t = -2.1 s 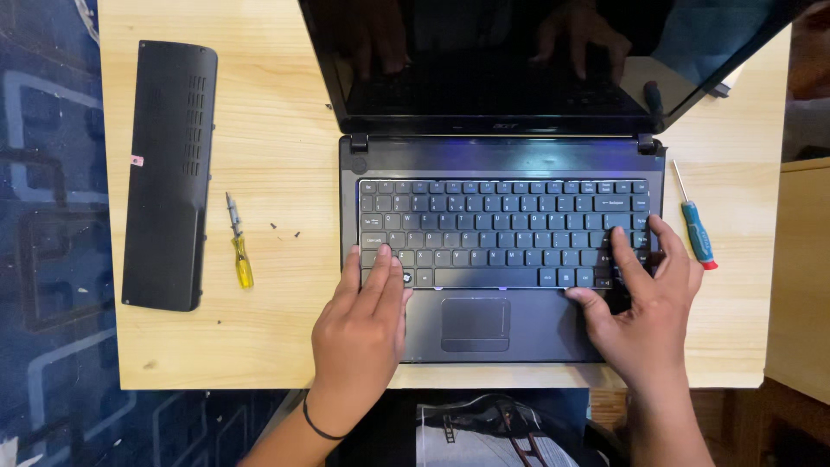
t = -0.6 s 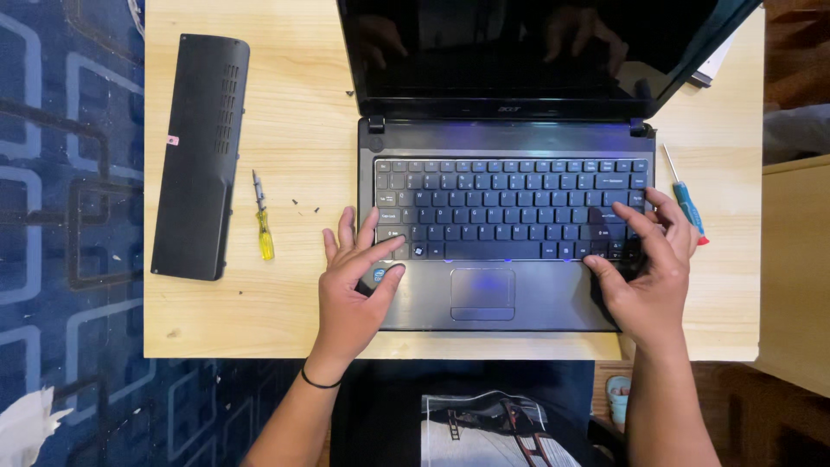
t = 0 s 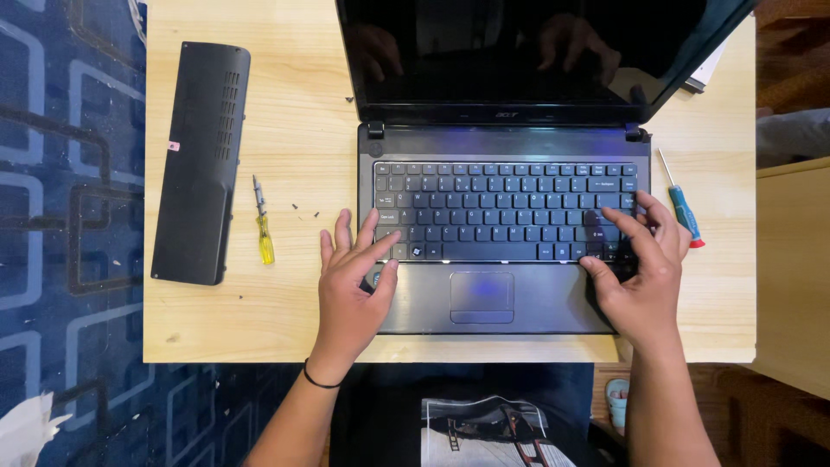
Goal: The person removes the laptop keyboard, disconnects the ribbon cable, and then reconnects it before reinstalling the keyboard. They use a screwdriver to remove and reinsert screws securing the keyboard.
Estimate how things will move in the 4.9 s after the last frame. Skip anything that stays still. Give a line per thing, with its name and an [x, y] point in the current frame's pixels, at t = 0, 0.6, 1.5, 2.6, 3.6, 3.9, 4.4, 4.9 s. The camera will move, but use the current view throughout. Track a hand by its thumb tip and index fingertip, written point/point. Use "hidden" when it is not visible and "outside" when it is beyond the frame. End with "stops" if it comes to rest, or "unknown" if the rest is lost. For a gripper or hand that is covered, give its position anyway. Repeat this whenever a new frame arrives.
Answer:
left hand: [395, 263]/[401, 235] [399, 265]/[408, 238] [406, 265]/[402, 240] [411, 260]/[396, 212] [378, 245]/[376, 177] [383, 249]/[378, 174] [384, 239]/[369, 196] [428, 254]/[431, 220]
right hand: [582, 255]/[605, 213] [580, 254]/[604, 198] [573, 261]/[596, 220] [568, 257]/[591, 209] [588, 253]/[630, 164] [593, 255]/[658, 163] [625, 217]/[647, 193] [643, 251]/[659, 194]

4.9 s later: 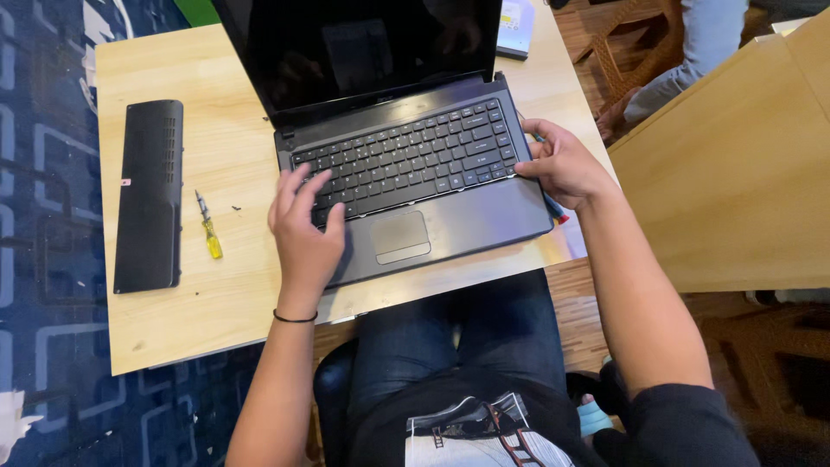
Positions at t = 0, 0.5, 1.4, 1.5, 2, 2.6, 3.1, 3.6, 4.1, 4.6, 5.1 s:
black laptop keyboard: [402, 161] [405, 163] [413, 137] [427, 113] [410, 118] [411, 131] [396, 137] [42, 134] [114, 168] [144, 177] [123, 173]
left hand: [342, 207]/[334, 175] [468, 202]/[465, 119] [431, 142]/[457, 123] [427, 129]/[458, 103] [457, 144]/[490, 129] [352, 160]/[324, 95] [281, 129]/[278, 117] outside [90, 252]/[24, 247] [151, 278]/[121, 253] [277, 274]/[274, 253]
right hand: [513, 171]/[510, 128] [523, 168]/[513, 129] [528, 201]/[525, 132] [530, 198]/[529, 130] [535, 151]/[516, 138] [515, 148]/[513, 148] [518, 144]/[512, 140] [522, 173]/[520, 147] [515, 195]/[511, 170] [607, 204]/[599, 192] [521, 195]/[524, 175]

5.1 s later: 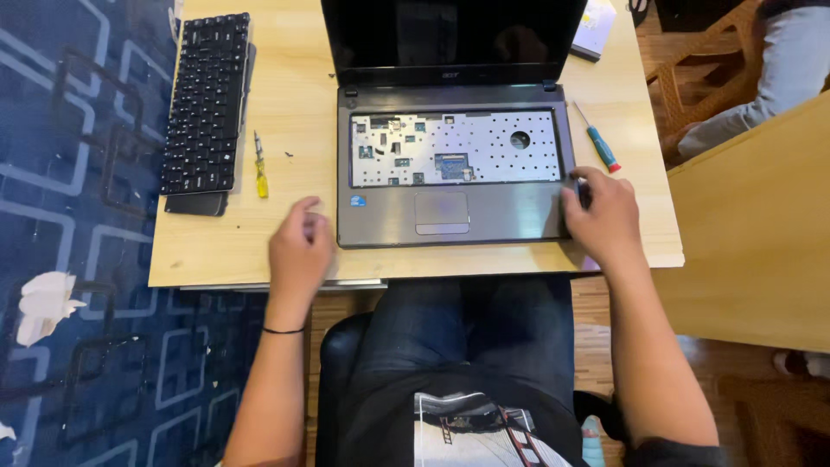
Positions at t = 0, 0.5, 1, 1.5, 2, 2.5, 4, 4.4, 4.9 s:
gray Acer laptop: [450, 99] [450, 83] [452, 3] [455, 17] [435, 113] [446, 110] [441, 113] [446, 113] [450, 113]
yellow-handled screwdriver: [259, 167] [259, 167] [259, 167] [259, 167] [259, 167] [259, 167] [259, 167] [259, 167] [254, 151]
left hand: [317, 224]/[318, 203] [351, 159]/[357, 160] [290, 93]/[305, 96] [254, 90]/[273, 82] [317, 218]/[321, 200] [337, 222]/[344, 196] [350, 218]/[336, 178] [355, 224]/[331, 189] [260, 192]/[253, 164]
right hand: [568, 195]/[575, 177] [569, 153]/[573, 146] [641, 60]/[615, 58] [677, 66]/[653, 59] [558, 223]/[558, 199] [575, 217]/[571, 195] [630, 227]/[630, 220] [629, 223]/[627, 215] [628, 228]/[622, 221]

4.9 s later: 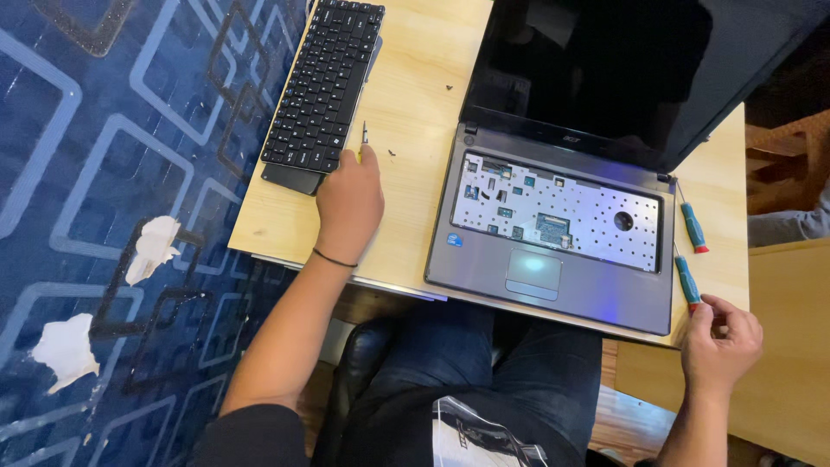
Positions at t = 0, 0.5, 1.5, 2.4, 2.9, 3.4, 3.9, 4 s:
yellow-handled screwdriver: [364, 140] [384, 160] [476, 250] [454, 237] [462, 242] [492, 230] [478, 232] [476, 236]
left hand: [362, 182]/[364, 153] [381, 183]/[381, 158] [465, 236]/[467, 222] [434, 211]/[441, 218] [413, 193]/[423, 194] [382, 184]/[386, 178] [470, 232]/[468, 221] [470, 229]/[469, 228]
right hand: [708, 310]/[703, 303] [718, 314]/[714, 298] [488, 274]/[485, 253] [470, 261]/[446, 251] [474, 258]/[449, 253] [500, 245]/[477, 237] [489, 249]/[466, 243] [488, 252]/[466, 247]

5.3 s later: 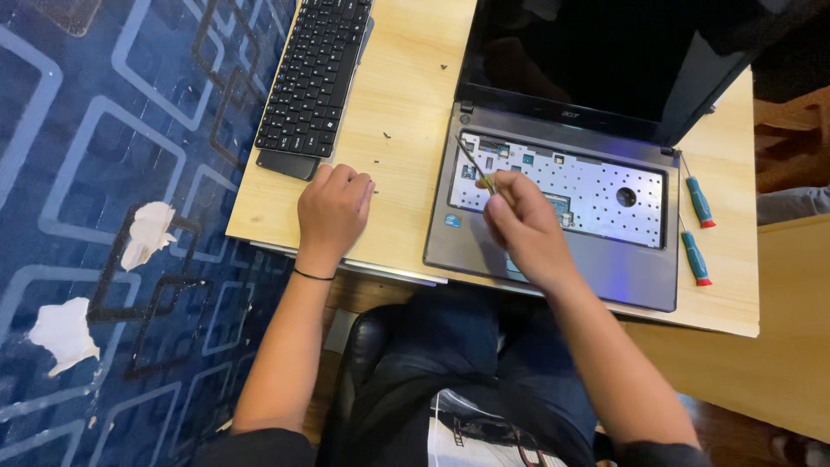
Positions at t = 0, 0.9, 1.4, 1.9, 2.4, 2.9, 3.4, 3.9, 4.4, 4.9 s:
yellow-handled screwdriver: [482, 176] [415, 120] [459, 109] [411, 125] [421, 116] [480, 165] [501, 184] [544, 218] [552, 225] [560, 223]
small black screw: [386, 135] [386, 135] [386, 135] [386, 135] [397, 114] [451, 146] [472, 164] [495, 196] [500, 204] [515, 199]
left hand: [370, 183]/[367, 184] [359, 182]/[365, 178] [345, 171]/[354, 168] [347, 170]/[353, 169] [345, 168]/[352, 159] [453, 155]/[448, 145] [477, 181]/[473, 170] [500, 197]/[503, 192] [504, 202]/[511, 201] [516, 198]/[523, 195]
right hand: [492, 196]/[477, 184] [428, 120]/[429, 125] [478, 113]/[460, 126] [423, 127]/[425, 128] [434, 117]/[427, 129] [496, 163]/[479, 174] [516, 193]/[500, 197] [563, 220]/[547, 226] [571, 225]/[554, 231] [581, 229]/[567, 228]

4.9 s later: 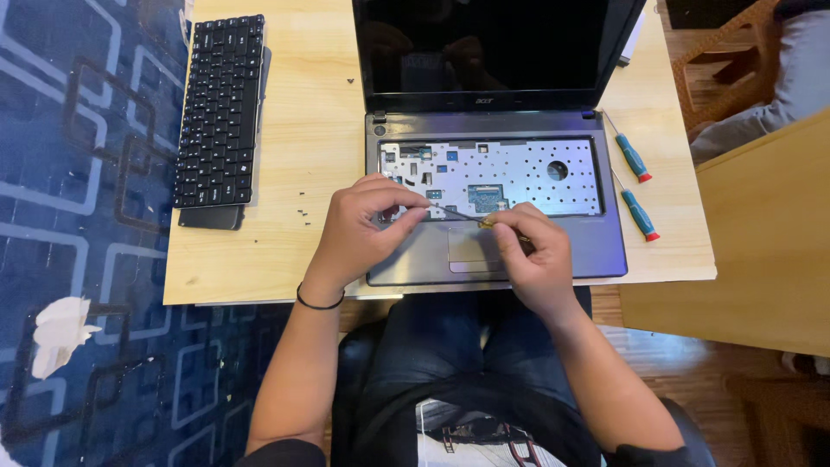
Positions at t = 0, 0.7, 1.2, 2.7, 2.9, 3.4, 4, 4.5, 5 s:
yellow-handled screwdriver: [477, 221] [521, 158] [454, 120] [442, 124] [440, 123] [431, 136] [430, 144] [434, 123] [428, 120]
left hand: [423, 207]/[427, 204] [351, 97]/[353, 89] [360, 106]/[371, 107] [401, 150]/[419, 149] [397, 134]/[422, 130] [328, 139]/[333, 129] [412, 137]/[409, 120] [448, 146]/[432, 141] [444, 133]/[439, 93]
right hand: [497, 222]/[485, 223] [533, 130]/[527, 134] [461, 95]/[481, 84] [433, 126]/[444, 105] [429, 125]/[444, 102] [440, 134]/[440, 120] [415, 120]/[456, 130] [454, 125]/[439, 120] [449, 118]/[431, 112]

